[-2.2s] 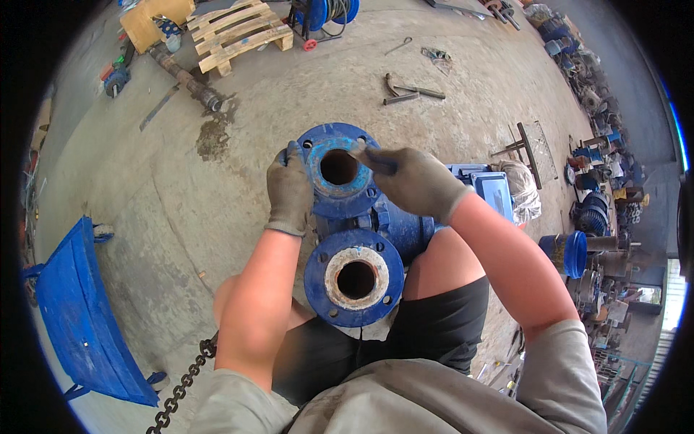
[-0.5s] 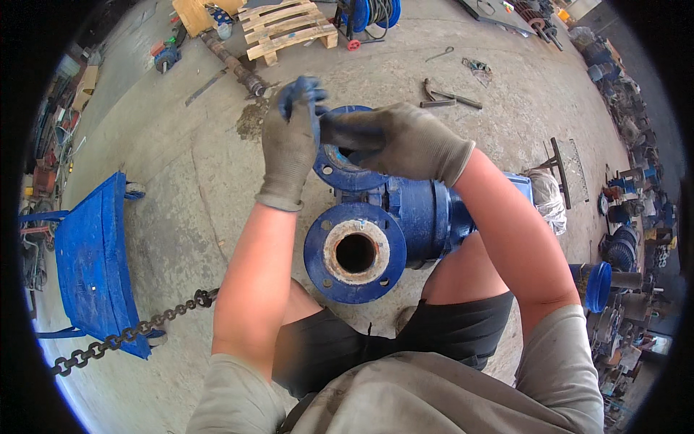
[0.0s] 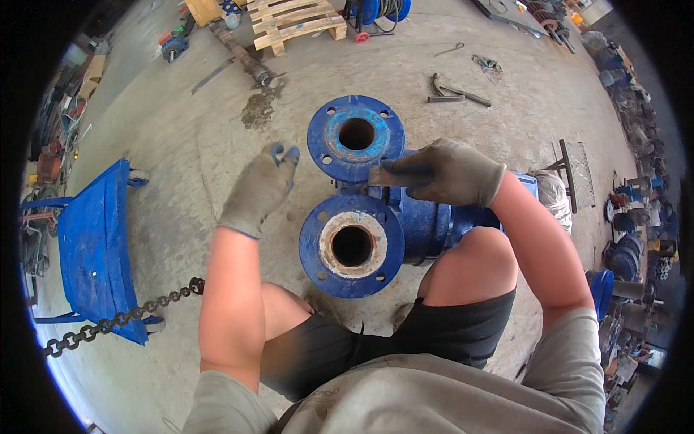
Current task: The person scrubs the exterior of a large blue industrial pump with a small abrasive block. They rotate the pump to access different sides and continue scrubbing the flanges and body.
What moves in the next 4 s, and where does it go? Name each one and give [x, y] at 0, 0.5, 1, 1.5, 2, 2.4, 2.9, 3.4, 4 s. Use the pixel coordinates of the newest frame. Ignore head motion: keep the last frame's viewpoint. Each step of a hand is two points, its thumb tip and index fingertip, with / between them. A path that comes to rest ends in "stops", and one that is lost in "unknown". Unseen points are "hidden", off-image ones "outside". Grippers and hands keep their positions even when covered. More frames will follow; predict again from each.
flat metal abrasive block (scraper): [388, 176] [351, 172] [393, 167] [381, 167] [401, 142] [399, 147] [398, 132] [427, 161] [417, 172]
left hand: [292, 147]/[281, 156] [304, 207]/[299, 211] [322, 195]/[310, 214] [319, 191]/[306, 211] [317, 190]/[303, 209] [317, 191]/[303, 211] [318, 192]/[305, 212] [315, 190]/[301, 212] [319, 190]/[307, 211]
right hand: [411, 186]/[391, 167] [370, 185]/[355, 169] [417, 182]/[398, 164] [412, 176]/[384, 159] [426, 155]/[403, 138] [418, 165]/[408, 147] [413, 149]/[406, 134] [438, 177]/[426, 163] [435, 186]/[423, 171]

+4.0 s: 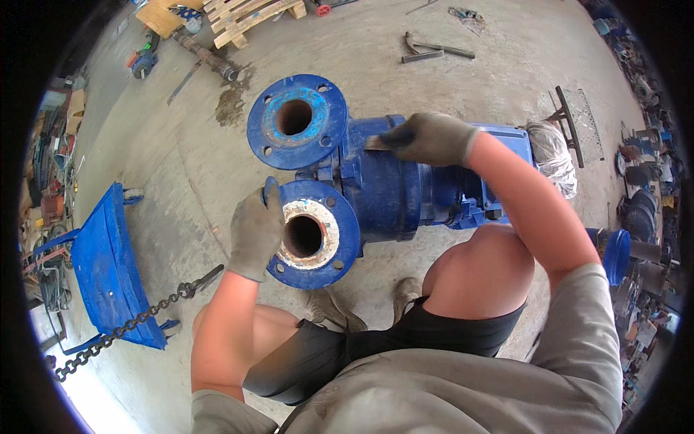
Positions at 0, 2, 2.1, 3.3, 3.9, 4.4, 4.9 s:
flat metal abrasive block (scraper): [378, 142] [383, 124] [375, 124] [367, 119] [369, 118] [392, 120] [370, 120]
left hand: [273, 181]/[272, 202] [267, 92]/[261, 92] [269, 91]/[261, 91] [269, 83]/[260, 110] [267, 85]/[260, 110] [263, 102]/[260, 91] [268, 92]/[258, 101]
right hand: [399, 155]/[387, 140] [387, 127]/[387, 120] [382, 126]/[383, 120] [385, 113]/[391, 116] [385, 112]/[405, 107] [405, 116]/[398, 118] [397, 116]/[386, 116]

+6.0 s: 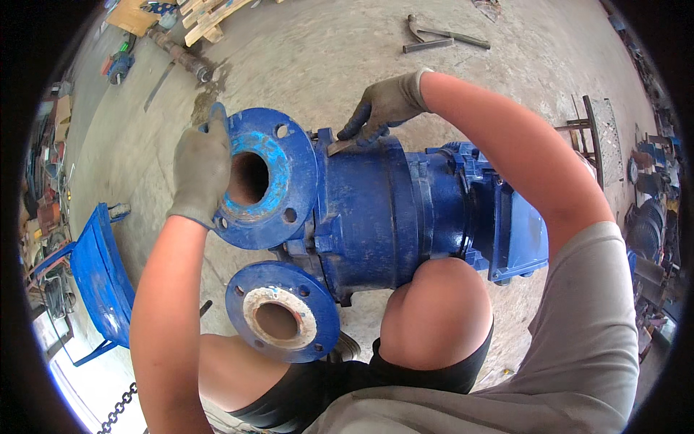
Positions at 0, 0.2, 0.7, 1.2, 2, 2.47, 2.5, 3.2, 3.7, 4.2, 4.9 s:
flat metal abrasive block (scraper): [342, 145] [340, 146] [334, 151] [333, 143] [328, 152] [324, 158] [330, 170] [333, 219] [332, 167] [328, 165] [315, 139]
left hand: [215, 133]/[215, 112] [215, 129]/[213, 116] [217, 102]/[207, 138] [208, 119]/[207, 107] [215, 100]/[211, 128] [220, 106]/[211, 119] [218, 104]/[211, 124] [218, 102]/[214, 130] [213, 113]/[212, 107] [215, 116]/[211, 108] [218, 104]/[213, 125]
right hand: [369, 141]/[353, 135] [369, 141]/[356, 133] [354, 146]/[357, 139] [359, 172]/[358, 157] [338, 129]/[317, 120] [347, 174]/[333, 153] [350, 185]/[335, 162] [354, 246]/[344, 197] [347, 211]/[332, 164] [352, 187]/[336, 168] [347, 161]/[327, 147]

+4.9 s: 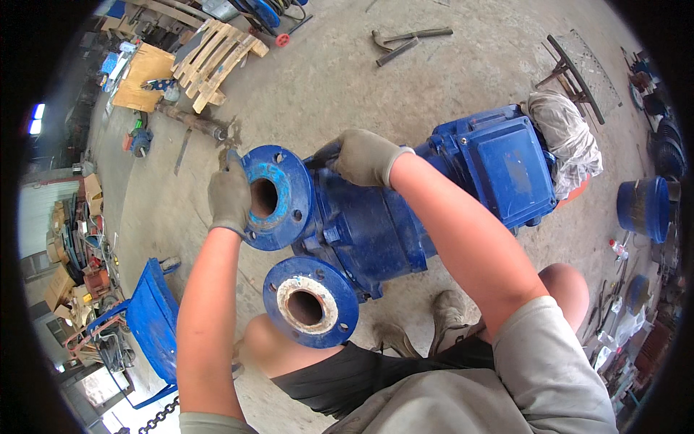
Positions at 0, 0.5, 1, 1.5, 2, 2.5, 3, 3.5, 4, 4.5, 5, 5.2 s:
flat metal abrasive block (scraper): [311, 159] [315, 111] hidden hidden hidden hidden hidden [401, 284] [419, 276] [418, 270] [421, 271] [418, 249]
left hand: [234, 153]/[235, 170] [232, 149]/[236, 181] [234, 152]/[236, 182] [231, 154]/[240, 182] [261, 152]/[267, 172] [258, 144]/[259, 153] [241, 135]/[242, 148] [240, 134]/[237, 141] [236, 142]/[234, 138] [232, 132]/[232, 132] stops
right hand: [340, 170]/[324, 164] [325, 119]/[315, 110] [318, 171]/[309, 167] [321, 166]/[325, 158] [343, 156]/[338, 149] [343, 143]/[337, 137] [388, 243]/[378, 199] [393, 312]/[385, 291] [403, 299]/[416, 286] [405, 294]/[416, 278] [407, 292]/[419, 281] [410, 285]/[422, 273]

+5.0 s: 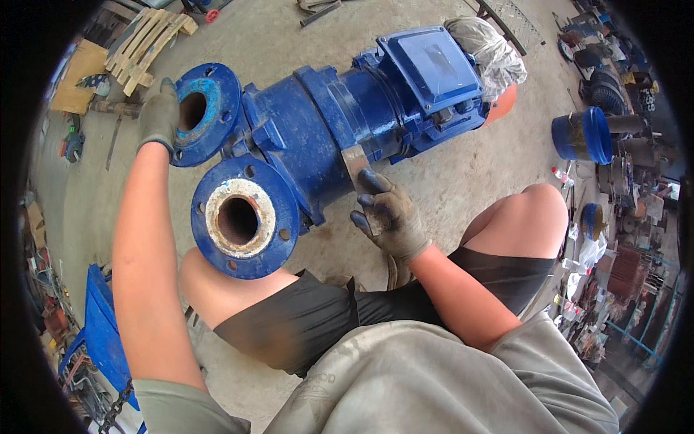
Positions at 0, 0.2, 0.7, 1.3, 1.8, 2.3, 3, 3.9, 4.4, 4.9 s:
flat metal abrasive block (scraper): [362, 180] [355, 155] [360, 154] [361, 159] [349, 120] [335, 106] [312, 64] [344, 188] [330, 148] [334, 158]
left hand: [166, 78]/[162, 89] [167, 78]/[164, 87] [169, 80]/[166, 93] [173, 83]/[167, 91] [177, 79]/[173, 98] [173, 84]/[170, 94] [177, 81]/[177, 103] [178, 79]/[173, 96] stops
right hand: [351, 210]/[363, 190] [353, 200]/[364, 180] [360, 191]/[368, 172] [352, 177]/[358, 159] [351, 152]/[353, 127] [337, 135]/[331, 99] [311, 64]/[315, 60] [328, 190]/[330, 168] [327, 170]/[332, 150] [325, 172]/[323, 146]

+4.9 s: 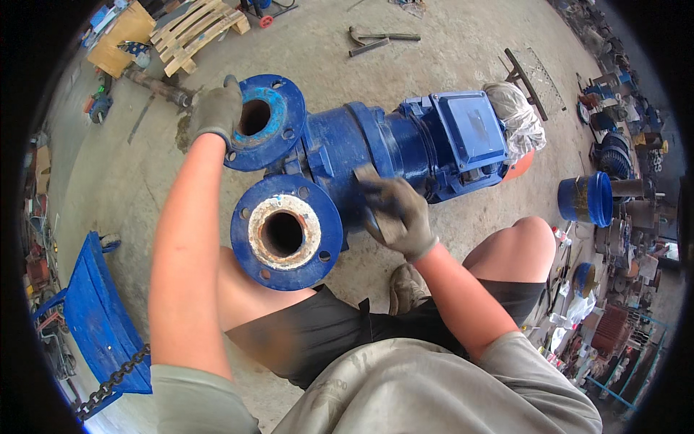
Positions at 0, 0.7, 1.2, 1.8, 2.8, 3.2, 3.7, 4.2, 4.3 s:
flat metal abrasive block (scraper): [374, 195] [373, 171] [350, 150] [361, 156] [355, 160] [360, 165] [370, 238] [382, 262] [377, 243]
left hand: [230, 77]/[221, 94] [231, 75]/[222, 96] [231, 76]/[223, 95] [229, 77]/[225, 100] [225, 86]/[217, 114] [224, 88]/[212, 107] [228, 84]/[220, 82] [216, 75]/[214, 70] [218, 74]/[216, 71]
right hand: [363, 206]/[368, 183] [360, 185]/[365, 167] [347, 168]/[344, 140] [340, 162]/[336, 138] [349, 173]/[351, 153] [358, 186]/[359, 167] [373, 259]/[369, 244] [368, 270]/[369, 255] [370, 261]/[371, 247]

